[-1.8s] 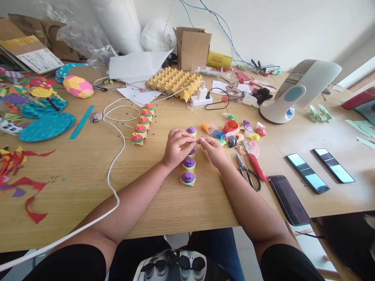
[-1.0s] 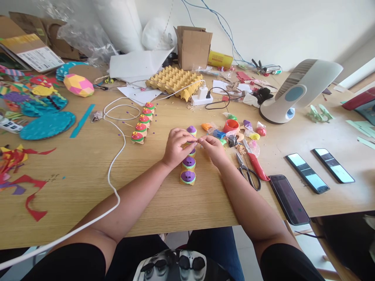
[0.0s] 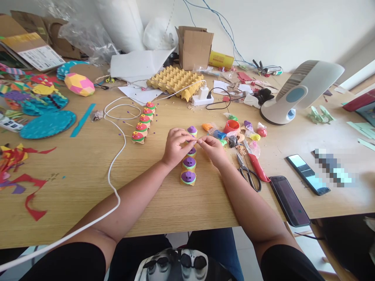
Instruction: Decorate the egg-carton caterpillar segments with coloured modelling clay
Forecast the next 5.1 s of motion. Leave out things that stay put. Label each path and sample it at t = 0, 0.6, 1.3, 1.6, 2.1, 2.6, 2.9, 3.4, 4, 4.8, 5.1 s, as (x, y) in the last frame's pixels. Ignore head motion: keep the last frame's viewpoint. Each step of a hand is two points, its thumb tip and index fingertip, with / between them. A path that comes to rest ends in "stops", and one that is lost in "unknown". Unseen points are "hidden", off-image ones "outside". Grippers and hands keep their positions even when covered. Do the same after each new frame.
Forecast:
left hand: (196, 140)/(195, 140) (195, 139)/(196, 139) (196, 140)/(196, 141) (196, 140)/(195, 141) (197, 141)/(196, 140) (195, 140)/(196, 140) (196, 141)/(196, 140) (193, 138)/(196, 138) (188, 134)/(190, 136) (196, 140)/(195, 141) (195, 138)/(194, 139)

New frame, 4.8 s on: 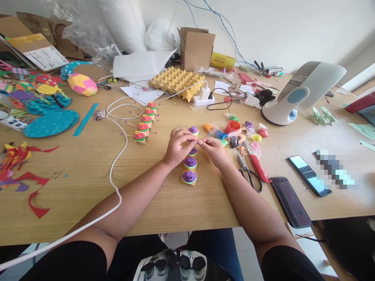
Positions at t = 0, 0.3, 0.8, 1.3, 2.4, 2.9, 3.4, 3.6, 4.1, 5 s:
left hand: (197, 140)/(197, 141) (196, 138)/(195, 139) (197, 139)/(196, 141) (197, 140)/(196, 141) (197, 140)/(197, 141) (188, 136)/(191, 134) (187, 142)/(189, 136) stops

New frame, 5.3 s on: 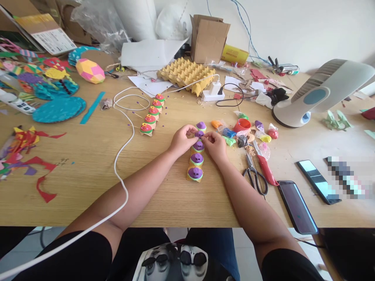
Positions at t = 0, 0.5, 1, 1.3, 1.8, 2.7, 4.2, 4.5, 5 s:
small clear bag of black clay: (242, 141) (242, 141) (242, 141) (242, 141) (242, 141) (242, 141) (209, 136) (206, 137) (208, 140)
left hand: (197, 137)/(197, 132) (197, 138)/(197, 131) (200, 138)/(197, 132) (199, 137)/(197, 132) (199, 136)/(198, 131) (183, 121)/(186, 123) (204, 132)/(202, 134) stops
right hand: (202, 137)/(203, 139) (205, 137)/(205, 136) (204, 138)/(205, 134) (204, 138)/(204, 134) (206, 138)/(202, 133) (258, 126)/(252, 123) (209, 142)/(200, 129) (205, 142)/(203, 125) (201, 143)/(204, 127)

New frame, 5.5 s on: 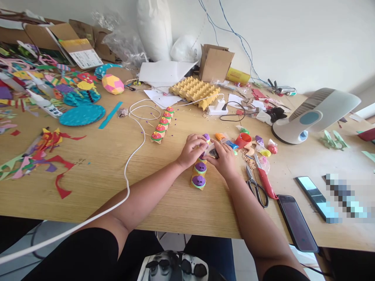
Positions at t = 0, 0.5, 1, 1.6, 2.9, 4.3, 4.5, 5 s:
small clear bag of black clay: (212, 151) (212, 151) (213, 151) (214, 152) (217, 142) (215, 147) stops
right hand: (203, 156)/(210, 140) (204, 157)/(210, 138) (204, 157)/(211, 138) (206, 155)/(210, 139) (211, 149)/(213, 158) (210, 151)/(213, 137) (213, 150)/(215, 136) (216, 151)/(215, 134)

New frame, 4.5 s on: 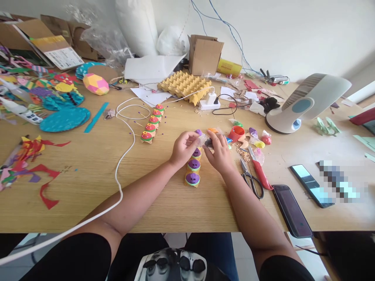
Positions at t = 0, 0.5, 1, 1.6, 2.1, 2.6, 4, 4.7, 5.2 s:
small clear bag of black clay: (206, 141) (207, 143) (205, 144) (212, 139) (219, 141) (221, 141) (216, 143) (212, 146) (212, 144)
left hand: (200, 139)/(199, 138) (204, 145)/(205, 141) (201, 142)/(202, 143) (195, 135)/(196, 135) (193, 132)/(193, 134) (194, 134)/(195, 135) (194, 132)/(191, 131) (202, 139)/(199, 138) (204, 143)/(203, 143)
right hand: (206, 146)/(206, 131) (209, 147)/(206, 128) (204, 148)/(202, 131) (209, 144)/(213, 129) (214, 138)/(214, 138) (220, 135)/(219, 136) (215, 137)/(215, 141) (211, 139)/(210, 141) (205, 142)/(205, 144)

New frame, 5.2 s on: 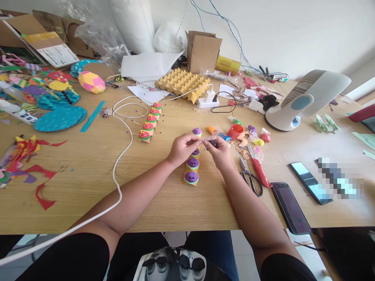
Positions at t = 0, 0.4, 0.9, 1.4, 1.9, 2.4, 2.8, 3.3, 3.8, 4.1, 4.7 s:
small clear bag of black clay: (211, 142) (212, 143) (210, 143) (209, 145) (211, 143) (209, 145) (221, 140) (226, 119) (218, 117) stops
left hand: (203, 142)/(201, 141) (203, 141)/(203, 141) (201, 141)/(201, 140) (202, 141)/(201, 141) (203, 141)/(203, 142) (201, 139)/(200, 138) (197, 135)/(197, 135) (198, 136)/(198, 135) (203, 143)/(205, 136) (202, 145)/(208, 139) (196, 152)/(200, 145)
right hand: (203, 141)/(204, 142) (204, 141)/(204, 142) (212, 136)/(211, 140) (213, 137)/(207, 142) (204, 141)/(205, 142) (212, 136)/(206, 140) (226, 131)/(229, 136) (243, 129)/(243, 129) (199, 143)/(199, 145) (203, 143)/(204, 145) (199, 144)/(201, 147)

